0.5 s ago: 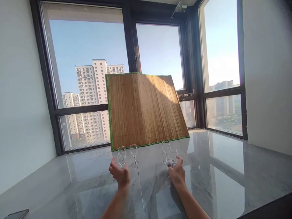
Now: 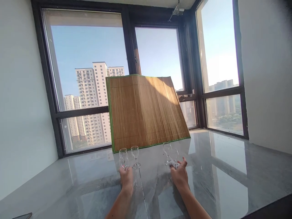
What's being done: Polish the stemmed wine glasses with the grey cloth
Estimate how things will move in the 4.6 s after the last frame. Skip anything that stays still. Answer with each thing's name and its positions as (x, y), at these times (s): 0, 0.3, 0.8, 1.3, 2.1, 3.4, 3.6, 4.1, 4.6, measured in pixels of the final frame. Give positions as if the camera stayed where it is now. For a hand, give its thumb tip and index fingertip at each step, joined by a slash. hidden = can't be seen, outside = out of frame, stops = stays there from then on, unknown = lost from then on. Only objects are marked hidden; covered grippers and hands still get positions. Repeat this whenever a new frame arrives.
grey cloth: (173, 164) (169, 162) (169, 163) (168, 170) (166, 171) (148, 159) (153, 163) (155, 163) (147, 171)
stemmed wine glass: (124, 164) (134, 162) (137, 162) (139, 162) (140, 161) (143, 161) (145, 165) (135, 161) (141, 166)
left hand: (128, 168)/(125, 165) (133, 167)/(132, 163) (137, 167)/(136, 163) (138, 168)/(138, 164) (140, 169)/(139, 164) (140, 172)/(143, 164) (139, 170)/(141, 162) (136, 167)/(137, 162) (143, 170)/(143, 162)
right hand: (174, 163)/(182, 155) (170, 163)/(176, 153) (169, 164)/(173, 155) (171, 172)/(167, 162) (172, 174)/(167, 160) (152, 163)/(148, 151) (155, 165)/(155, 152) (153, 164)/(156, 155) (143, 175)/(147, 159)

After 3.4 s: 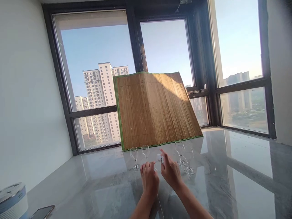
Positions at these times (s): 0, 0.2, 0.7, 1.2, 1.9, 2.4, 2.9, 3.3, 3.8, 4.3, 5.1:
grey cloth: (161, 159) (167, 163) (169, 163) (161, 171) (167, 165) (167, 171) (168, 169) (169, 170) (157, 169) (168, 165) (170, 163)
stemmed wine glass: (155, 161) (158, 165) (147, 161) (154, 166) (166, 156) (168, 158) (168, 155) stops
stemmed wine glass: (146, 154) (146, 154) (146, 154) (146, 154) (146, 154) (147, 156) (144, 159) (144, 159) (153, 163) (158, 165) (155, 161)
left hand: (152, 172)/(156, 164) (152, 170)/(153, 161) (148, 166)/(149, 161) (156, 170)/(155, 161) (153, 173)/(153, 166) (153, 173)/(151, 166) (150, 172)/(151, 172) (141, 166)/(141, 161) (152, 168)/(154, 167) (149, 167)/(154, 164) (151, 167)/(153, 165)
right hand: (166, 163)/(161, 150) (169, 165)/(168, 152) (166, 164)/(169, 154) (156, 175)/(159, 158) (167, 166)/(169, 156) (175, 178)/(167, 168) (175, 173)/(168, 166) (175, 174)/(167, 163) (163, 175)/(155, 161) (174, 170)/(167, 156) (170, 166)/(169, 158)

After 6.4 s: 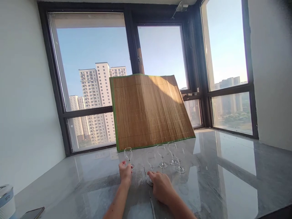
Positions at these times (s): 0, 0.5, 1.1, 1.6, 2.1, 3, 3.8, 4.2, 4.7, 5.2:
grey cloth: (150, 180) (162, 171) (157, 172) (159, 164) (156, 167) (199, 161) (200, 162) stops
stemmed wine glass: (152, 164) (167, 161) (168, 162) (168, 162) (168, 162) (168, 162) (168, 162) (168, 162) (168, 161) (132, 171)
stemmed wine glass: (128, 158) (131, 158) (138, 158) (150, 167) (150, 166) (151, 166) (127, 159) stops
left hand: (129, 164)/(126, 160) (134, 164)/(130, 160) (138, 164)/(139, 162) (144, 167)/(148, 165) (147, 168)/(150, 168) (152, 173)/(147, 175) (129, 167)/(130, 170) (130, 169)/(127, 169) (179, 185)/(177, 172) (138, 198)/(140, 183)
right hand: (158, 185)/(150, 180) (167, 179)/(160, 172) (161, 175)/(153, 163) (163, 169)/(156, 158) (156, 168)/(156, 158) (200, 162)/(202, 156) (201, 164)/(202, 159) (202, 165)/(202, 159) (201, 164)/(201, 159) (200, 165)/(199, 160)

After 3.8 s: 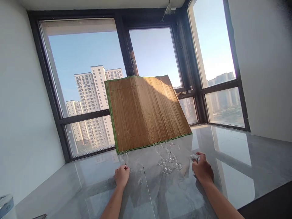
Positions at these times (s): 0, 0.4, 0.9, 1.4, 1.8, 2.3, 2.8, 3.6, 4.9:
stemmed wine glass: (177, 157) (177, 157) (177, 157) (177, 157) (177, 157) (177, 157) (177, 157) (177, 157) (134, 168)
stemmed wine glass: (159, 154) (159, 154) (159, 154) (159, 154) (159, 154) (159, 154) (147, 160) (133, 159) (133, 159)
stemmed wine glass: (165, 161) (165, 161) (165, 160) (131, 173) (123, 171) stops
left hand: (128, 168)/(129, 171) (129, 171)/(126, 171) (176, 182)/(173, 169) (137, 198)/(139, 183) (126, 193)/(127, 180) (166, 175)/(163, 164) (158, 176)/(154, 169) (181, 184)/(176, 171) (145, 182)/(141, 174)

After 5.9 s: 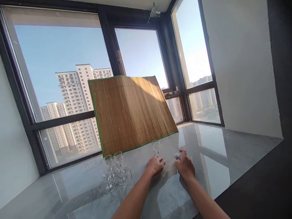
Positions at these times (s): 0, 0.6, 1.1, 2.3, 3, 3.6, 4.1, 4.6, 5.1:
grey cloth: (178, 156) (178, 157) (170, 162) (166, 171) (149, 166) (149, 165) (158, 165) (156, 165) (152, 170)
stemmed wine glass: (156, 150) (122, 182) (120, 189) (120, 189) (120, 189) (122, 184) (145, 163) (148, 170) (145, 170)
left hand: (166, 161)/(164, 160) (125, 211)/(128, 196) (111, 196)/(111, 207) (116, 198)/(116, 203) (114, 202)/(114, 207) (125, 183)/(121, 181) (143, 169)/(143, 168) (141, 173)/(146, 169) (141, 172)/(145, 171)
right hand: (180, 157)/(180, 152) (180, 158)/(180, 152) (171, 158)/(171, 152) (172, 172)/(164, 160) (151, 168)/(152, 151) (151, 169)/(152, 152) (156, 167)/(156, 151) (158, 169)/(154, 157) (152, 170)/(152, 158)

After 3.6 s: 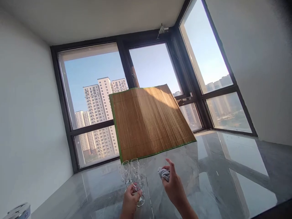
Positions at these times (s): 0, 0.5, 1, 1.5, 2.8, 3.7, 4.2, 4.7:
grey cloth: (164, 174) (173, 175) (171, 175) (168, 179) (167, 172) (169, 171) (174, 171) (167, 181)
stemmed wine glass: (139, 190) (161, 172) (163, 179) (161, 179) (162, 175) (161, 174) (161, 173) (163, 171)
left hand: (142, 189)/(138, 187) (159, 178)/(159, 177) (157, 181)/(161, 179) (157, 180)/(160, 180) (155, 180)/(159, 177) (154, 179)/(158, 182) (159, 178)/(160, 176) (166, 189)/(164, 172)
right hand: (166, 178)/(166, 161) (172, 177)/(171, 161) (173, 179)/(169, 167) (168, 180)/(167, 167) (165, 175)/(167, 164) (169, 172)/(170, 161) (169, 168)/(173, 159) (161, 179)/(164, 168)

